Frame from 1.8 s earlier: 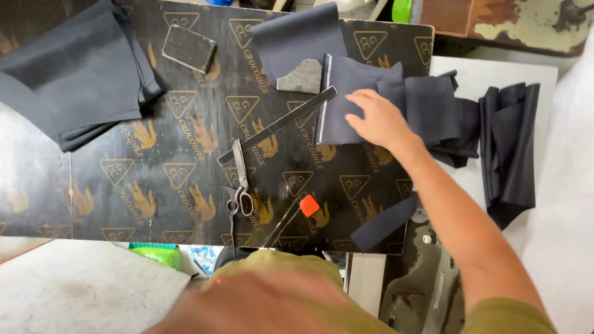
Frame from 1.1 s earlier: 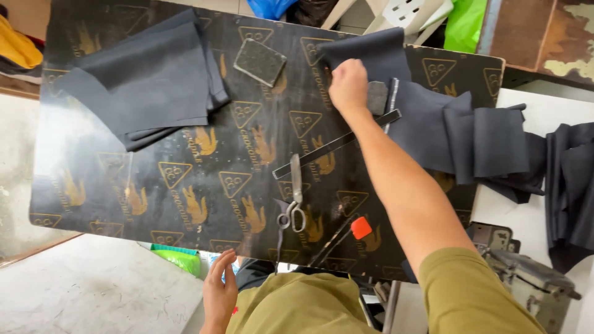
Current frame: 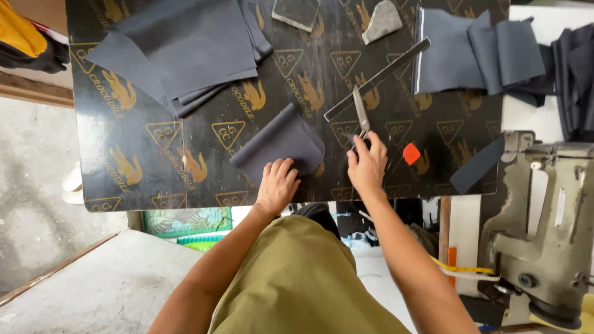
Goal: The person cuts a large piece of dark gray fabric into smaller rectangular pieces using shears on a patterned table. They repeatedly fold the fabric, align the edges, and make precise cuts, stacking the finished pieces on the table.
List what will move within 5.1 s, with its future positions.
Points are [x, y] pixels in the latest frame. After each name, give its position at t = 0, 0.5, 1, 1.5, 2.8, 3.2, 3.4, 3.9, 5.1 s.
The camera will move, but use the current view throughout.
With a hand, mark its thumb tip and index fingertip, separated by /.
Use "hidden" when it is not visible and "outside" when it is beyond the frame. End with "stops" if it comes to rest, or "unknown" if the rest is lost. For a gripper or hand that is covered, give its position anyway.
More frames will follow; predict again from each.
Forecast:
metal tailor's shears: [364, 125] [374, 118] stops
large dark gray fabric panel: [181, 51] [181, 51] [181, 51] [181, 51] [181, 51] [182, 36] [175, 45] outside [242, 185]
left hand: [300, 181]/[295, 172] [306, 177]/[302, 171] [297, 170]/[295, 171] [264, 149]/[251, 143] [245, 82]/[233, 62] [225, 53]/[222, 58] [110, 56]/[105, 64] outside [240, 128]/[235, 127]
right hand: [350, 155]/[356, 139] [314, 166]/[310, 167] [312, 166]/[308, 167] [331, 164]/[328, 166] [328, 171]/[332, 158] [341, 180]/[344, 168] [356, 187]/[354, 173] [375, 264]/[355, 235] [275, 220]/[279, 221]

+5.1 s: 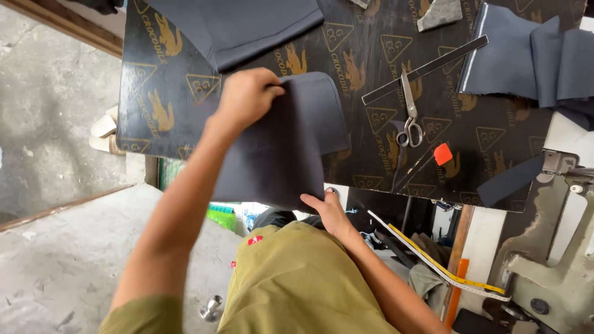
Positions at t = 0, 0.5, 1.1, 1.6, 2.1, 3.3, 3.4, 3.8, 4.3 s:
large dark gray fabric panel: [269, 153] [276, 136] [266, 129] [269, 125] [272, 123] [286, 116] stops
left hand: [281, 93]/[276, 91] [272, 104]/[266, 100] [261, 91]/[257, 92] [266, 89]/[262, 90] [272, 87]/[266, 88] [290, 82]/[289, 82] [289, 81]/[289, 82] [292, 82]/[287, 82] [303, 100]/[304, 85]
right hand: [295, 193]/[298, 195] [316, 190]/[319, 193] [310, 181]/[308, 185] [309, 172]/[308, 183] [316, 169]/[313, 182] [323, 159]/[333, 174] [326, 158]/[335, 175] [326, 157]/[337, 172] [329, 161]/[329, 169]

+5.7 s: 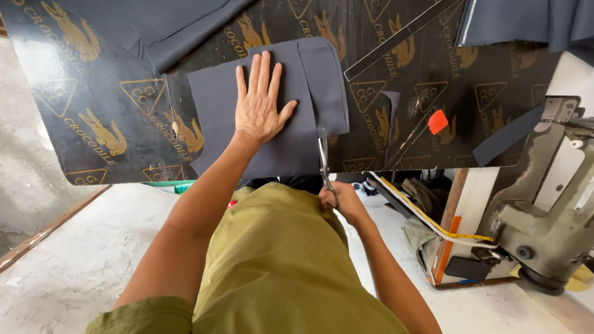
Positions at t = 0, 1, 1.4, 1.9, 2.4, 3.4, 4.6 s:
metal tailor's shears: [325, 170] [321, 160] [319, 146] [317, 132] [314, 114] [316, 84] [330, 29]
right hand: [317, 193]/[323, 204] [309, 183]/[328, 193] [307, 169]/[325, 179] [304, 153]/[320, 167] [301, 137]/[318, 150] [311, 109]/[330, 120] [358, 50]/[374, 28]

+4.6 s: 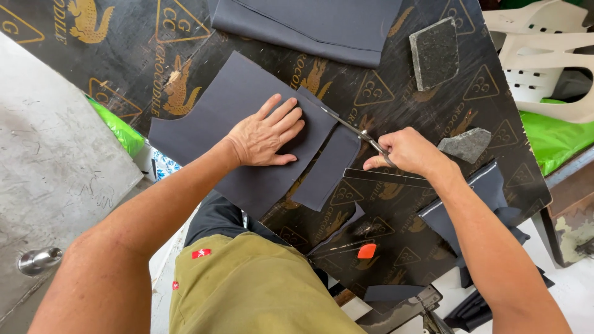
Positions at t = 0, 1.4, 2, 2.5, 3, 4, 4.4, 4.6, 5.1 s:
metal tailor's shears: [364, 135] [366, 115] [390, 115] stops
large dark gray fabric panel: [243, 132] [244, 136] [231, 165] [321, 150] [407, 136] [361, 113] [351, 109] [348, 108] outside
left hand: [295, 159]/[301, 123] [289, 127]/[296, 112] [258, 182]/[266, 172] [28, 100]/[209, 186] outside [377, 196]/[399, 191] [353, 60]/[341, 32] [349, 50]/[339, 46] [375, 10]/outside
right hand: [367, 168]/[389, 164] [359, 152]/[377, 152] [274, 155]/[286, 158] unknown

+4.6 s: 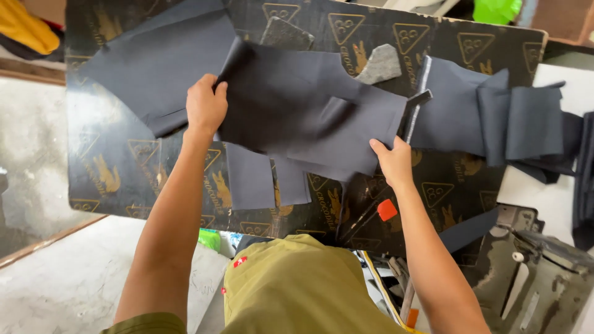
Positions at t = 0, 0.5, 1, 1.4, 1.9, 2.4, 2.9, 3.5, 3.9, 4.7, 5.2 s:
small gray fabric piece with rounded corner: [250, 178] [250, 178] [249, 167] [232, 172] [231, 181] [232, 186] [233, 190] [234, 192] [236, 194] [238, 195] [241, 198]
metal tailor's shears: [288, 95] [288, 95] [288, 95] [294, 97] [274, 222] [250, 261] [247, 254] [251, 243] [251, 239] [248, 232] [246, 229]
large dark gray fabric panel: [311, 109] [171, 82] [150, 111] stops
left hand: [223, 84]/[220, 86] [141, 72]/[127, 70] [257, 184]/[256, 167] [227, 198]/[240, 181] [230, 197]/[224, 181] [229, 212]/[228, 180] [227, 216]/[229, 183] [226, 223]/[231, 188] [226, 224]/[231, 189] [226, 226]/[231, 192] [231, 216]/[232, 193]
right hand: [370, 140]/[379, 131] [208, 131]/[208, 120] [313, 115]/[306, 94] [314, 114]/[309, 104] [258, 243]/[268, 255] [237, 275]/[242, 289] [226, 271]/[244, 280] [230, 257]/[247, 267] [230, 257]/[245, 271] [229, 248]/[240, 262] [225, 241]/[234, 258]

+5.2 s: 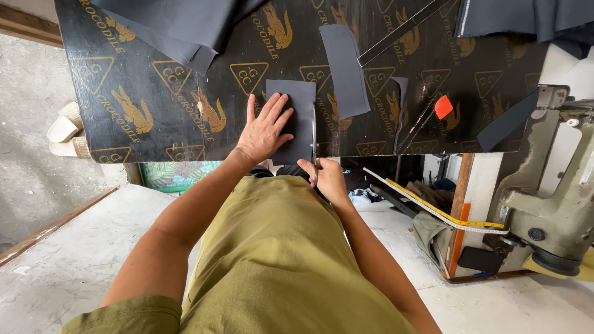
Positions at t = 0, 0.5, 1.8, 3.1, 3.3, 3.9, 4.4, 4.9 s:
small gray fabric piece with rounded corner: [291, 122] [289, 125] [277, 121] [204, 78] stops
metal tailor's shears: [315, 146] [316, 139] [325, 145] [405, 116] [406, 96] stops
narrow dark fabric strip: [508, 122] [508, 122] [508, 122] [508, 122] [508, 122] [513, 117] [375, 124] [162, 10]
left hand: [293, 137]/[292, 110] [285, 144]/[294, 116] [281, 121]/[289, 90] [158, 51]/[118, 19] [289, 99]/[284, 80] [356, 134]/[353, 115] [375, 101]/[370, 109] outside
right hand: [298, 160]/[309, 177] [300, 155]/[311, 172] [316, 164]/[328, 179] [385, 127]/[396, 144] [398, 121]/[400, 122] [501, 129]/[507, 133] [391, 137]/[394, 105] [357, 98]/[363, 86]

